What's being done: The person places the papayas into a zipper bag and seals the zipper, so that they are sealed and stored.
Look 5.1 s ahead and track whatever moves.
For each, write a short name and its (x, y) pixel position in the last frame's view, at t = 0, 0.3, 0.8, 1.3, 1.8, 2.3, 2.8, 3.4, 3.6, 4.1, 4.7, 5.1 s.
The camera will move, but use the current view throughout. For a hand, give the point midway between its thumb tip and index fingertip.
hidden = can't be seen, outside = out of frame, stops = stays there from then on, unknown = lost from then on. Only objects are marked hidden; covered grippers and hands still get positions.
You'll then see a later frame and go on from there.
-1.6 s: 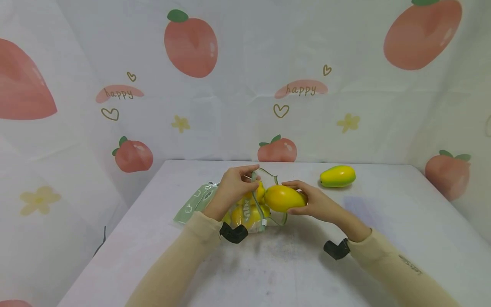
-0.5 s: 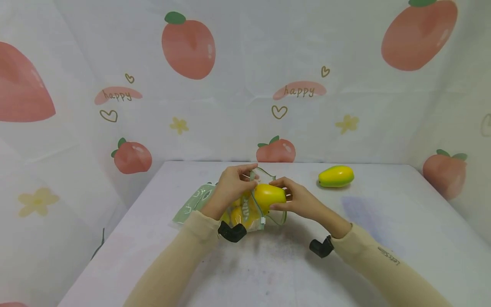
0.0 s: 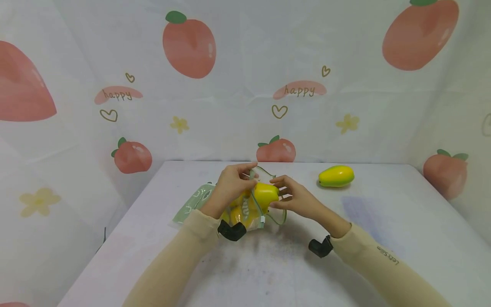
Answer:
yellow papaya: (261, 195) (258, 195) (253, 197) stops
right hand: (269, 194) (269, 194) (264, 196) (261, 197) (265, 194) (279, 183) (305, 166) (324, 163) (327, 164) (335, 165) (339, 167) (337, 169)

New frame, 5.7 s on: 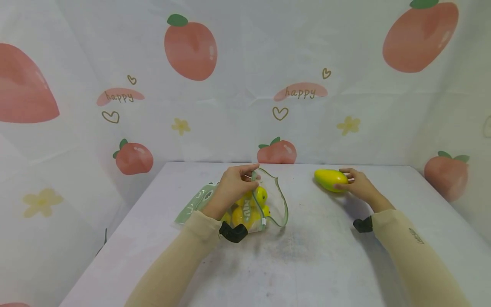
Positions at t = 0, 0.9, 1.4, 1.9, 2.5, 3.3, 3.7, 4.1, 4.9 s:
yellow-green papaya: (332, 180) (328, 178) (323, 171) (312, 169) (306, 172) (298, 191) (293, 198) (282, 201) (269, 199)
right hand: (336, 178) (333, 177) (326, 170) (316, 169) (310, 172) (303, 193) (297, 200) (287, 202) (273, 200)

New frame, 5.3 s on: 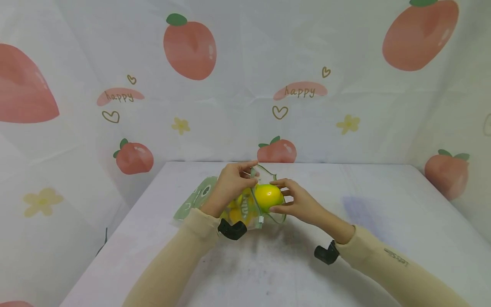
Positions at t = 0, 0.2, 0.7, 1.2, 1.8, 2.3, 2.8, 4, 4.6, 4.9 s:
yellow-green papaya: (264, 198) (260, 199) (253, 200) (247, 202) stops
right hand: (268, 198) (268, 198) (265, 197) (261, 197) (265, 195) (266, 197) (269, 212) (257, 226) stops

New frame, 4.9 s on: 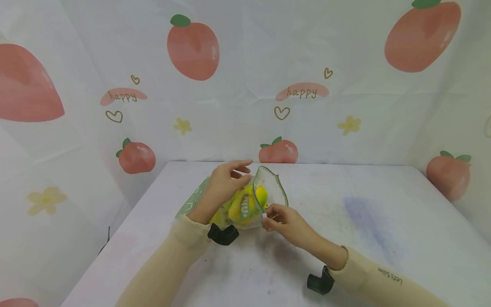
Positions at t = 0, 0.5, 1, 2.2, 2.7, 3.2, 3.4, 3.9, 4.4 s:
yellow-green papaya: (249, 202) (249, 202) (249, 202) (249, 202) (249, 202) (248, 201) (247, 200) (254, 205) (257, 209)
left hand: (250, 170) (249, 201) (263, 248) (259, 224) (259, 225) (261, 229) (263, 230) (270, 242) (274, 250)
right hand: (261, 222) (262, 222) (262, 222) (262, 221) (261, 220) (260, 213) (262, 207) (273, 184) (280, 174)

